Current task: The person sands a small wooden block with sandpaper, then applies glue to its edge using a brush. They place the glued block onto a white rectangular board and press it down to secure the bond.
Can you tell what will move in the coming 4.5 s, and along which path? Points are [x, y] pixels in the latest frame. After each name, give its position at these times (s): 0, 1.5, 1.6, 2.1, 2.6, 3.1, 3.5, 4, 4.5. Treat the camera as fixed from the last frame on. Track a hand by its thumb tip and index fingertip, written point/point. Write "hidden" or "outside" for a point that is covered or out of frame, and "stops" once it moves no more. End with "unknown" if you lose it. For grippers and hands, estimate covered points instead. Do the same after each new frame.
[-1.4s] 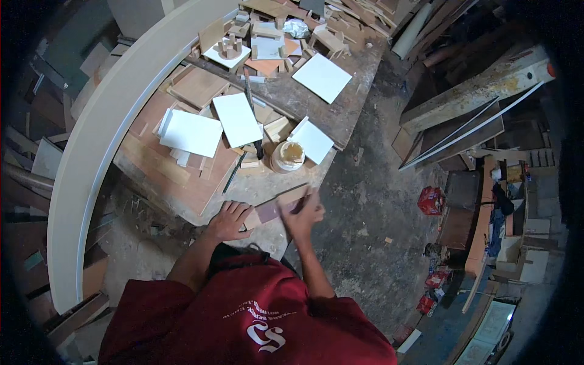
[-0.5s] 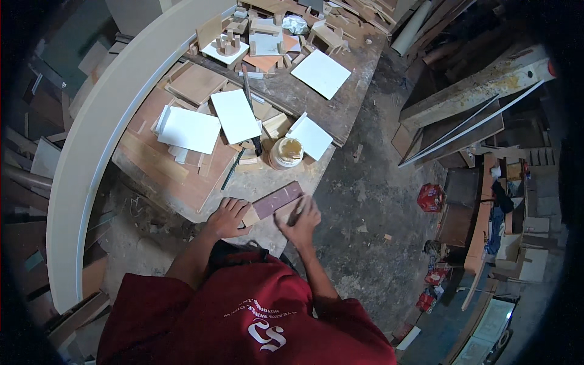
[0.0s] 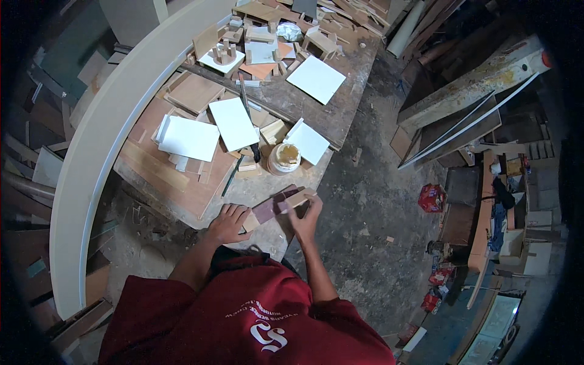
small flat wooden block: [297, 200] [275, 217] [298, 202] [271, 220] [272, 213] [299, 203] [276, 211] [303, 199] [267, 219]
right hand: [286, 208]/[306, 194] [269, 224]/[288, 200] [285, 206]/[313, 191] [268, 234]/[281, 202] [265, 224]/[286, 196] [279, 217]/[307, 194] [272, 217]/[293, 191] [288, 204]/[319, 189] [264, 234]/[274, 201]

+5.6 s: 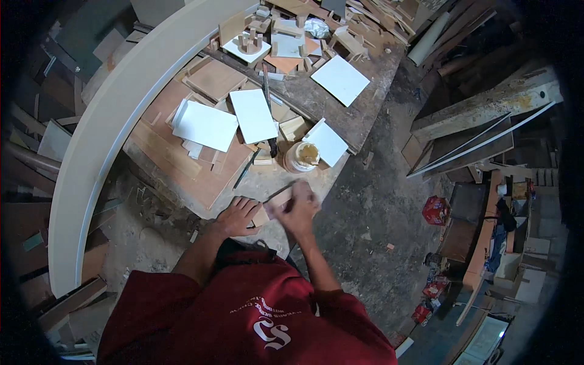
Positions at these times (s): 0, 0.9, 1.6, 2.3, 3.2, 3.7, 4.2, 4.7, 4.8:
small flat wooden block: [280, 199] [297, 197] [273, 219] [292, 204] [302, 199] [277, 214] [296, 205] [292, 198] [290, 196]
right hand: [274, 208]/[297, 181] [286, 204]/[315, 186] [272, 229]/[293, 201] [282, 215]/[310, 193] [290, 204]/[317, 187] [274, 224]/[299, 197] [283, 214]/[311, 193] [281, 208]/[309, 187] [275, 207]/[302, 184]

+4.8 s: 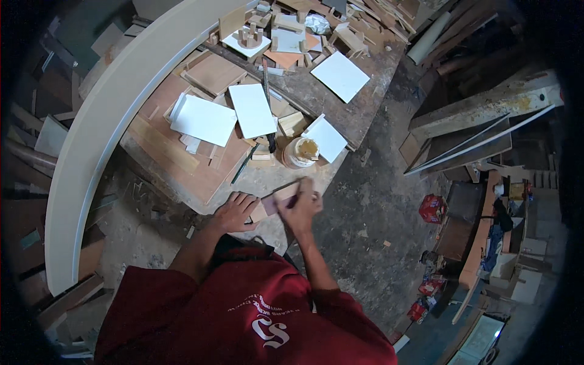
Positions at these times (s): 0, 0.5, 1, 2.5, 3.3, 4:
small flat wooden block: [287, 193] [299, 191] [266, 213] [270, 202] [271, 215] [266, 212]
wooden sanding stick with maroon sandpaper: [270, 204] [273, 203] [287, 196] [299, 191] [271, 202] [292, 194]
right hand: [273, 203]/[300, 180] [287, 194]/[319, 182] [265, 224]/[284, 195] [268, 208]/[290, 183] [280, 210]/[305, 190] [267, 217]/[289, 191]

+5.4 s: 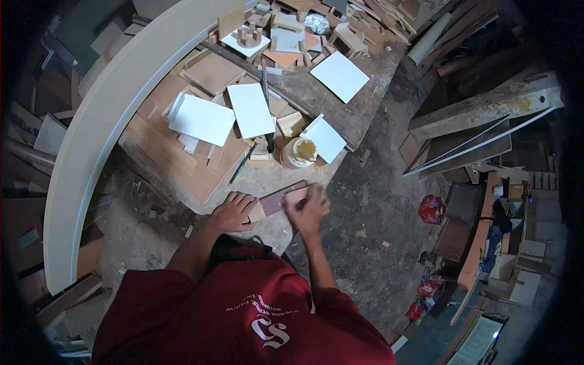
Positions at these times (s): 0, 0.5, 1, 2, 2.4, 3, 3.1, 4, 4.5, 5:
small flat wooden block: [297, 195] [300, 191] [265, 210] [287, 200] [276, 209] [287, 204] [288, 205] [305, 206] [286, 212] [284, 217]
wooden sanding stick with maroon sandpaper: [271, 203] [272, 204] [290, 193] [271, 201] [271, 200] [271, 202] [272, 201] [298, 198] stops
left hand: [254, 225]/[256, 199] [254, 224]/[256, 199] [253, 224]/[256, 198] [254, 225]/[256, 199] [255, 224]/[256, 198] [255, 224]/[256, 198] [255, 224]/[256, 199] [309, 205]/[306, 198] [286, 186]/[289, 191] [284, 193]/[285, 190]
right hand: [286, 204]/[313, 187] [282, 201]/[308, 183] [267, 214]/[288, 189] [279, 207]/[309, 186] [265, 219]/[291, 190] [277, 210]/[299, 176] [277, 212]/[300, 180] [320, 215]/[294, 206] [288, 231]/[283, 225] [286, 239]/[283, 232]

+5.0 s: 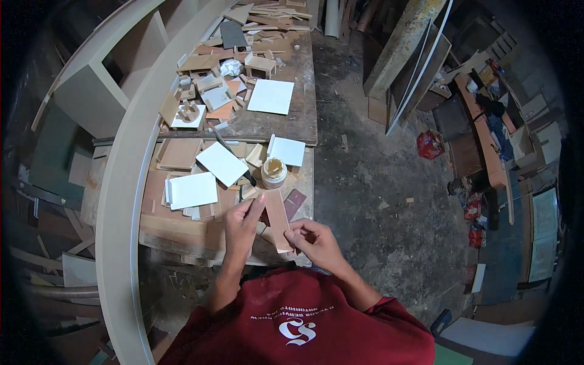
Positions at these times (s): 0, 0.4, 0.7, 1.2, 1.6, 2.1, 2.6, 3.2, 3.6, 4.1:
small flat wooden block: [277, 221] [260, 221] [258, 217] [249, 215] [278, 214] [301, 206] [304, 206] [301, 210] [296, 213] [289, 226]
left hand: [266, 204]/[268, 202] [250, 192]/[250, 190] [242, 184]/[242, 194] [226, 181]/[230, 192] [258, 194]/[263, 193] [290, 217]/[301, 210] [288, 207]/[287, 197] [284, 204]/[288, 200] [280, 208]/[283, 201] [279, 208]/[290, 205]
right hand: [288, 235]/[285, 231] [262, 251]/[265, 219] [261, 245]/[265, 216] [257, 255]/[257, 210] [273, 241]/[284, 203] [291, 208]/[301, 186] [300, 204]/[299, 194] [308, 205]/[295, 196] [305, 211]/[290, 200] [287, 261]/[290, 203]

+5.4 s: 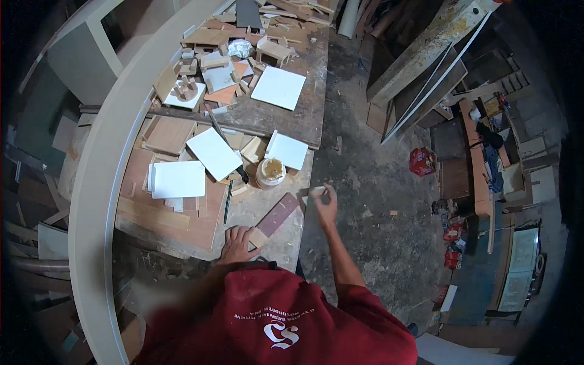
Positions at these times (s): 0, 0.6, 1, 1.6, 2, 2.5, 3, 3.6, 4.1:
small flat wooden block: [318, 193] [320, 211] [324, 224] [267, 226] [276, 214] [276, 215] [287, 199] [283, 207] [291, 200]
wooden sanding stick with maroon sandpaper: [272, 222] [271, 222] [270, 222] [276, 210] [281, 201] [283, 199] [280, 210] [275, 217] [275, 216]
left hand: [260, 249]/[251, 228] [259, 249]/[250, 229] [258, 250]/[247, 233] [254, 248]/[249, 228] [268, 235]/[260, 215] [268, 235]/[258, 218] [266, 238]/[254, 223] [261, 244]/[249, 229] [262, 242]/[250, 228]
right hand: [312, 197]/[318, 185] [361, 217]/[316, 199] [367, 229]/[320, 212] [264, 244]/[264, 219] [268, 232]/[275, 206] [273, 226]/[277, 204] [273, 222]/[280, 199] [271, 227]/[278, 205] [279, 219]/[286, 197]

